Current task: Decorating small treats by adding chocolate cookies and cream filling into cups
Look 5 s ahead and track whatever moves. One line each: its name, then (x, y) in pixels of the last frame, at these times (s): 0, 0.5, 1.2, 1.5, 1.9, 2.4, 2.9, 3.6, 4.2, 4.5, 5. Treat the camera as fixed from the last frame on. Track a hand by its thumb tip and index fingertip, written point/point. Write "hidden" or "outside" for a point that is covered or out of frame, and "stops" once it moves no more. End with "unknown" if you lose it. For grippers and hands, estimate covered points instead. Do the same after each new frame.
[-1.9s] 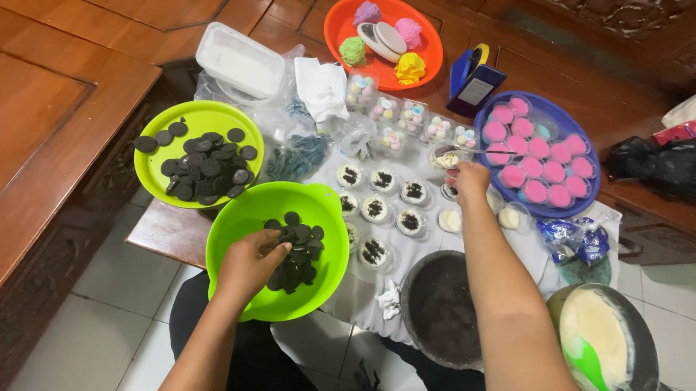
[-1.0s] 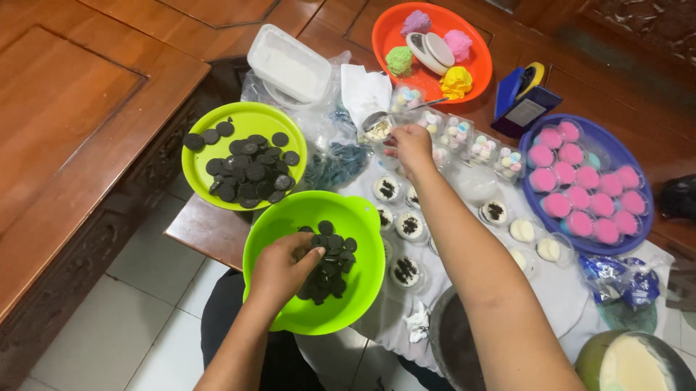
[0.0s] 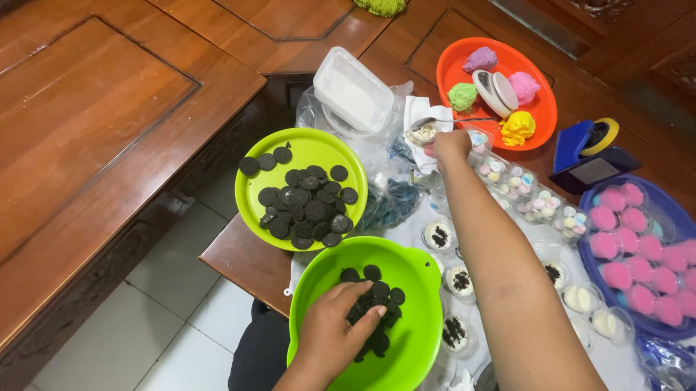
small clear cup of cream filling with spoon: (422, 133) (424, 134) (441, 176) stops
bright green colander bowl: (367, 315) (367, 315) (367, 315) (365, 320) (360, 314) (357, 308) (355, 309) (354, 316) (352, 321) (351, 323) (345, 325)
left hand: (378, 311)/(370, 288) (377, 312)/(368, 288) (345, 297)/(350, 283) (335, 297)/(338, 296) (350, 297)/(347, 292) (341, 324)/(344, 308) (349, 312)/(347, 309) (382, 312)/(377, 307) (309, 194)/(295, 185) (375, 300)/(378, 292) (366, 288)/(364, 283)
right hand: (440, 140)/(439, 137) (441, 130)/(441, 137) (404, 300)/(404, 287) (416, 323)/(417, 310) (408, 326)/(412, 317) (406, 324)/(411, 316) (406, 325)/(412, 317) (407, 328)/(413, 320) (411, 329)/(414, 318) (408, 326)/(413, 321) (412, 326)/(416, 323)

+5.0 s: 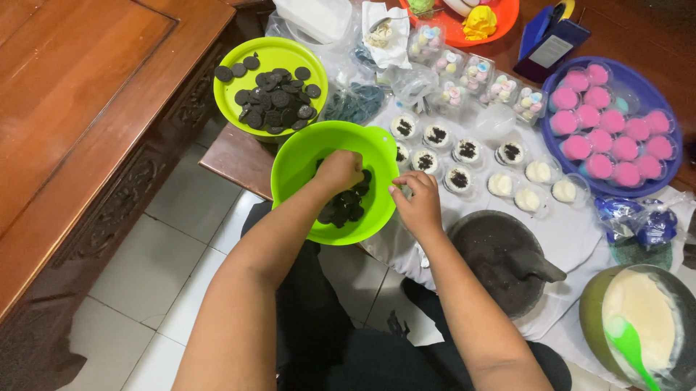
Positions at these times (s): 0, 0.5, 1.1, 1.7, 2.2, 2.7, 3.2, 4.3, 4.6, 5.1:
left hand: (356, 176)/(355, 173) (362, 184)/(364, 177) (358, 189)/(361, 185) (346, 172)/(345, 175) (359, 191)/(361, 193) (286, 74)/(283, 74) (346, 185)/(355, 172) (283, 95)/(277, 79) (314, 183)/(316, 182) (331, 165)/(329, 169)

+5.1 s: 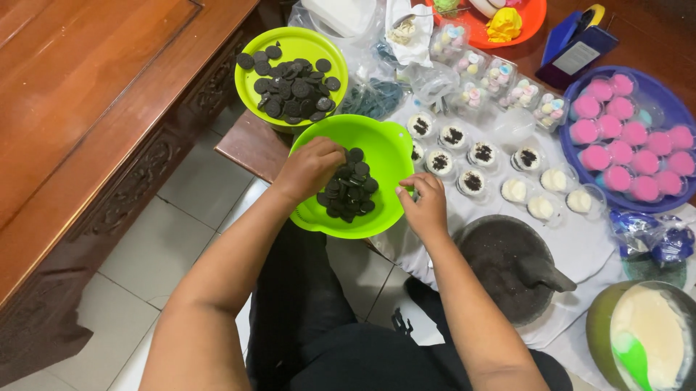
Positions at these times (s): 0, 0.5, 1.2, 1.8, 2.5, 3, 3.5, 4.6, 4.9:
left hand: (342, 158)/(340, 162) (269, 77)/(262, 62) (341, 170)/(339, 166) (334, 191)/(332, 174) (334, 171)/(339, 160) (336, 184)/(338, 180) (334, 180)/(339, 178) (332, 180)/(331, 172) (355, 207)/(347, 195)

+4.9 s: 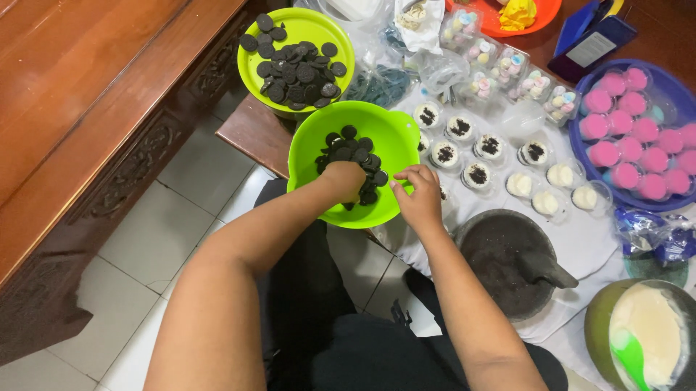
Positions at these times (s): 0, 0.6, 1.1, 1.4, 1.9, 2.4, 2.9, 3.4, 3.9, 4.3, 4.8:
bright green colander bowl: (353, 164) (355, 165) (355, 167) (355, 168) (353, 168) (377, 172) (412, 170) (346, 129) (307, 79) stops
round lime-green lid: (296, 60) (296, 60) (296, 60) (296, 60) (296, 60) (299, 64) (299, 70) (196, 38) (172, 102) (358, 169) (390, 184)
translucent green bowl with crumbs: hidden hidden hidden hidden (294, 86) (299, 77) (299, 80) hidden hidden hidden (392, 188)
pile of dark chocolate cookies: (300, 75) (300, 75) (300, 75) (300, 75) (300, 75) (303, 78) (303, 84) (209, 58) (187, 130) (357, 192) (386, 204)
stone pestle: (549, 270) (549, 270) (549, 270) (549, 270) (549, 270) (549, 270) (549, 270) (549, 270) (549, 270) (549, 270) (527, 242)
left hand: (357, 200)/(349, 188) (353, 197)/(344, 184) (333, 162)/(330, 164) (333, 160)/(334, 158) (285, 119)/(278, 111) (259, 84)/(252, 84) (260, 93)/(255, 81) (161, 85)/(147, 65) (128, 160)/(125, 130) (301, 191)/(300, 167) (340, 201)/(342, 180)
right hand: (392, 184)/(396, 180) (392, 184)/(395, 179) (393, 185)/(396, 180) (404, 180)/(425, 157) (394, 193)/(403, 172) (434, 199)/(439, 182) (464, 204)/(470, 191) (397, 156)/(404, 143) (366, 120)/(382, 116) (427, 166)/(437, 157) (531, 259)/(539, 238)

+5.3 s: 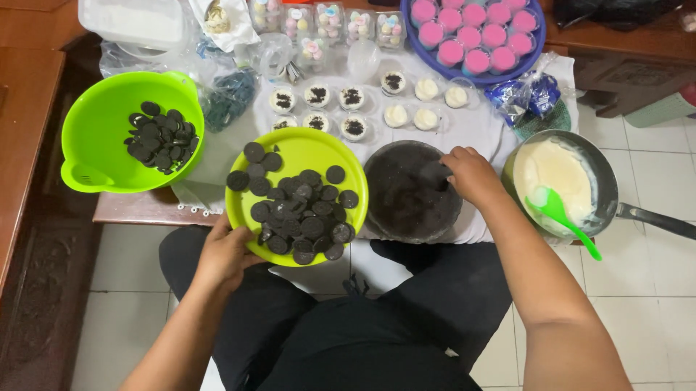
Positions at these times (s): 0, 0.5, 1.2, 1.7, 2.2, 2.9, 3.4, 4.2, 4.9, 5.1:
round lime-green lid: (297, 197) (352, 180) (264, 212) (269, 212) (284, 190) (413, 157) (421, 157) (429, 163) stops
translucent green bowl with crumbs: (297, 200) (350, 184) (264, 215) (263, 217) (262, 220) (282, 209) (308, 210) stops
pile of dark chocolate cookies: (301, 215) (354, 201) (264, 230) (264, 231) (274, 211) (399, 177) (409, 178) (415, 191) (413, 195) (414, 198)
stone pestle: (437, 174) (441, 187) stops
left hand: (250, 232)/(247, 214) (302, 203)/(291, 176) (218, 241)/(211, 222) (202, 230)/(206, 220) (226, 247)/(208, 220) (234, 244)/(217, 209) (262, 241)/(245, 207) stops
right hand: (451, 180)/(444, 161) (396, 164)/(405, 150) (305, 183)/(308, 172) (313, 185)/(323, 178) (327, 169)/(330, 159) (465, 155)/(470, 145) (473, 159)/(478, 150) (483, 162)/(487, 155) (475, 162)/(486, 162) (474, 156)/(483, 160)

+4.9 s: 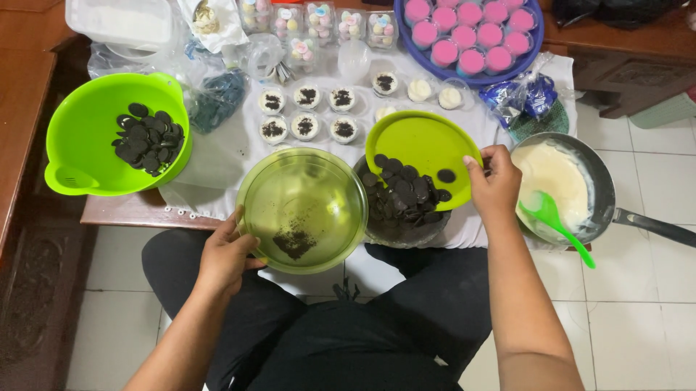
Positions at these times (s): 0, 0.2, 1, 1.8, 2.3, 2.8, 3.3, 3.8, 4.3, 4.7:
round lime-green lid: (423, 161) (425, 164) (421, 164) (424, 184) (450, 128) (276, 199) (122, 119) (134, 128) (95, 132) (95, 132)
translucent green bowl with crumbs: (302, 211) (301, 209) (295, 210) (326, 188) (316, 189) (262, 209) (118, 113) (136, 128) (101, 132) (101, 132)
pile of dark chocolate cookies: (405, 194) (405, 197) (398, 213) stops
small crumpled white tissue: (327, 224) (327, 224) (327, 224) (327, 224) (327, 224) (327, 224) (327, 224) (327, 224) (327, 224) (321, 202)
left hand: (255, 240)/(238, 207) (254, 240)/(237, 208) (250, 242)/(230, 209) (278, 206)/(266, 171) (267, 218)/(259, 182) (230, 243)/(214, 208) (61, 134)/(57, 124) (92, 134)/(65, 132) (226, 190)/(251, 175) (247, 184)/(294, 173)
right hand: (469, 159)/(480, 159) (467, 153)/(477, 157) (472, 176)/(485, 185) (470, 195)/(471, 212) (516, 151)/(538, 141) (347, 159)/(346, 136) (212, 92)/(208, 61) (208, 108)/(209, 80) (351, 206)/(346, 195) (343, 190)/(337, 182)

